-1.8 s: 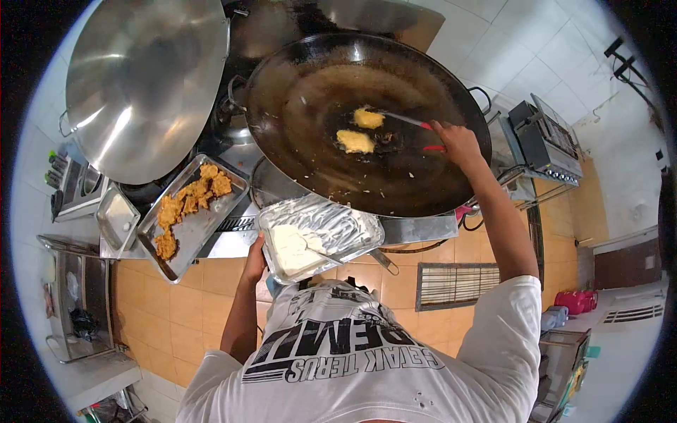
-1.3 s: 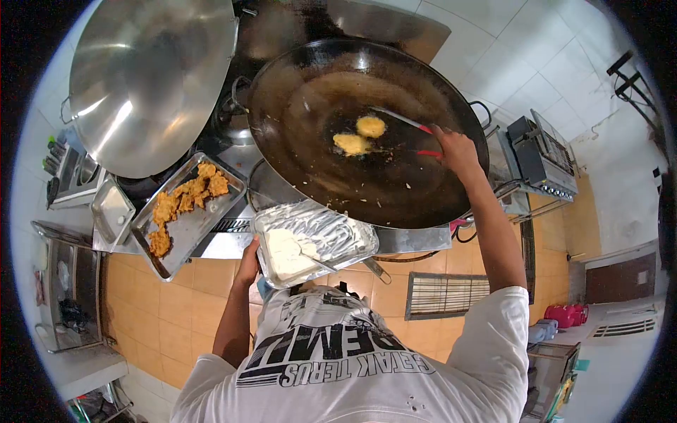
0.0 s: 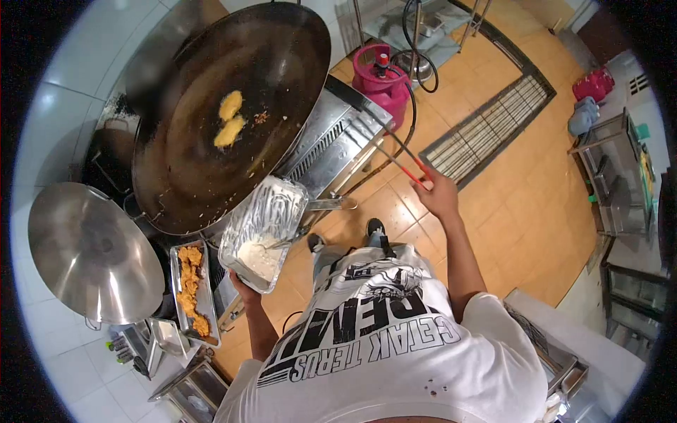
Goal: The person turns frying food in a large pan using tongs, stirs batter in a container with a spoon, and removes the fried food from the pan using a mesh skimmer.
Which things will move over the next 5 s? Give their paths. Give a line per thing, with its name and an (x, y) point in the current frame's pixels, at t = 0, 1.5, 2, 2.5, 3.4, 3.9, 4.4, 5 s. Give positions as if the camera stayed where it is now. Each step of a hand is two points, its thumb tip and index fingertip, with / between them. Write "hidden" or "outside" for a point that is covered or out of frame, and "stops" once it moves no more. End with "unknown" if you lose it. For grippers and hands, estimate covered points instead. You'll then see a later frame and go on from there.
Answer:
red-handled metal tongs: (394, 153) (355, 127) (356, 132) stops
right hand: (416, 183)/(423, 168) (385, 124)/(390, 122) (399, 131)/(391, 135) (412, 186)/(406, 188) (285, 246)/(290, 238) (275, 257)/(279, 248) (267, 244)/(268, 241) (268, 257)/(270, 254)

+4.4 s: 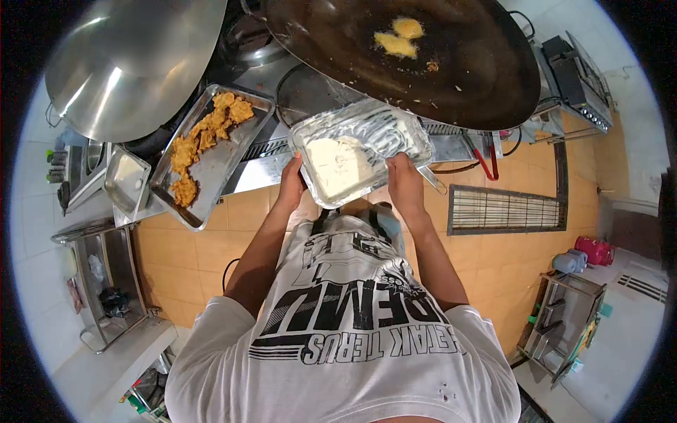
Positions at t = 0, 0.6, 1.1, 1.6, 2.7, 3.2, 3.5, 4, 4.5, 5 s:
metal spoon: (373, 160) (356, 160) (352, 147) (371, 168) (395, 163) (392, 169) (389, 169) (391, 170) (385, 169) (379, 171)
right hand: (391, 165)/(394, 164) (373, 176)/(378, 175) (369, 159)/(372, 158) (388, 185)/(391, 183) (415, 177)/(420, 177) (416, 183)/(421, 184) (414, 182)/(420, 183) (414, 184)/(417, 183) (412, 186)/(412, 181) (407, 192)/(405, 183)

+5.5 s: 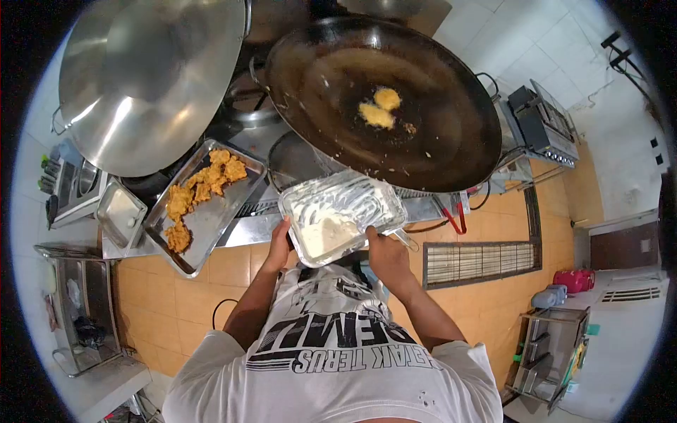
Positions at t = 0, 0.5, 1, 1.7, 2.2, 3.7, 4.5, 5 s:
metal spoon: (351, 224) (369, 216) (360, 225) (374, 203) (378, 201) (389, 207) stops
right hand: (377, 246)/(375, 238) (390, 234)/(392, 230) (381, 244)/(382, 240) (390, 219)/(393, 213) (396, 210)/(397, 206) (406, 221)/(406, 217) (413, 225)/(411, 219) (414, 228)/(410, 222)

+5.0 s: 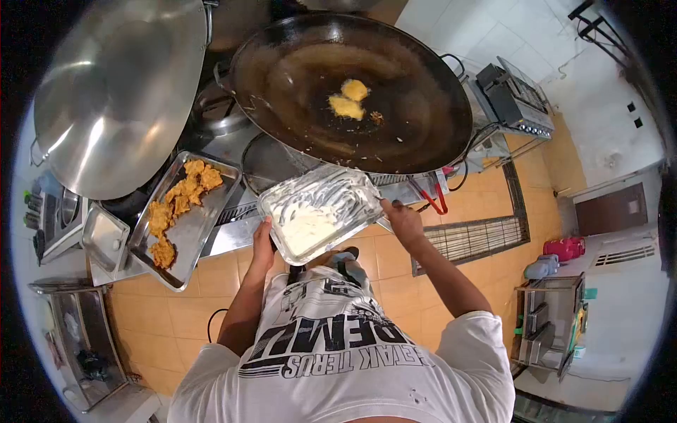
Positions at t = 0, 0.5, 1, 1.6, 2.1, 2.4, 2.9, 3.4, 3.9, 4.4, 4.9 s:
metal spoon: (369, 195) (369, 185) (372, 200) (378, 207) (376, 213) (352, 227) (338, 202) (322, 197) (289, 218) (290, 227) (300, 213)
right hand: (393, 213)/(388, 207) (397, 200)/(389, 194) (400, 211)/(394, 205) (400, 215)/(397, 210) (394, 218)/(389, 217) (370, 223)/(367, 226) (362, 209)/(356, 204) (329, 228)/(330, 212) (307, 244)/(302, 224) (313, 253)/(302, 234) (326, 224)/(312, 212)

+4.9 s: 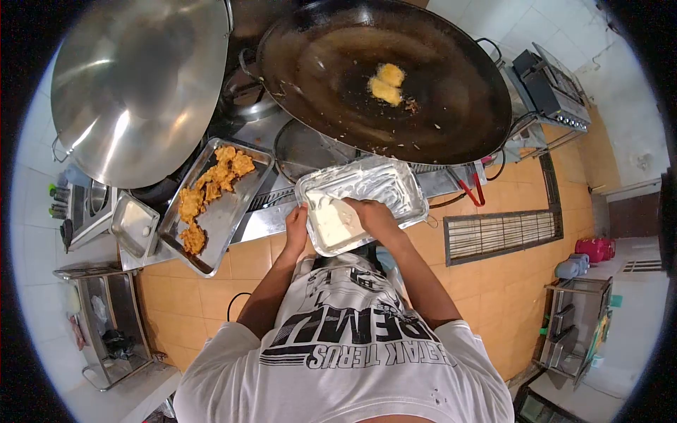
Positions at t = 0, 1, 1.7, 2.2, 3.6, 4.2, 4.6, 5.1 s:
red-handled metal tongs: (467, 179) (467, 179) (472, 174) (499, 223) (468, 84) (444, 84) (439, 69) (424, 54)
metal batter tray: (361, 203) (362, 203) (340, 202) (339, 206) (334, 204) stops
metal spoon: (334, 200) (343, 219) (323, 220) stops
round fritter: (390, 75) (390, 75) (390, 75) (390, 75) (390, 75) (396, 74) (389, 64) (374, 64)
left hand: (303, 206)/(311, 212) (303, 203)/(313, 200) (282, 200)/(292, 198) (281, 200)/(295, 200) (271, 200)/(286, 196) stops
right hand: (361, 213)/(347, 200) (374, 248)/(369, 227) (475, 193)/(488, 180) (492, 249)/(502, 245) (485, 91)/(490, 111) (450, 80)/(453, 99) (448, 64)/(449, 84) (434, 49)/(432, 69)

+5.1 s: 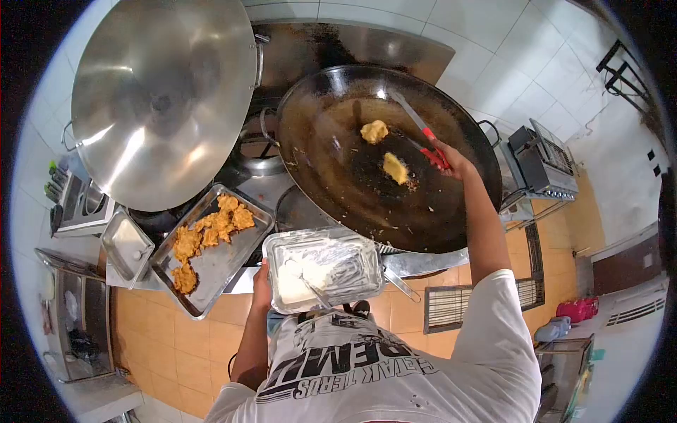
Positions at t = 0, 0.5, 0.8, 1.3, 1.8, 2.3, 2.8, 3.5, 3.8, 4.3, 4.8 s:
red-handled metal tongs: (423, 140) (444, 164) (438, 175) (426, 162) (418, 153) (426, 169) (421, 172) (416, 174) (420, 162) (411, 151) (400, 165)
oblong fritter: (395, 167) (395, 167) (391, 166) (369, 148) (370, 161) (370, 161) (370, 161) (370, 161) (364, 159) (355, 152) (364, 177)
right hand: (433, 136)/(428, 155) (455, 167)/(462, 184) (449, 175)/(455, 191) (442, 163)/(444, 183) (431, 154)/(437, 175) (439, 167)/(447, 186) (433, 171)/(440, 188) (426, 171)/(434, 190) (430, 163)/(436, 182) (429, 156)/(435, 174) (422, 171)/(431, 191)

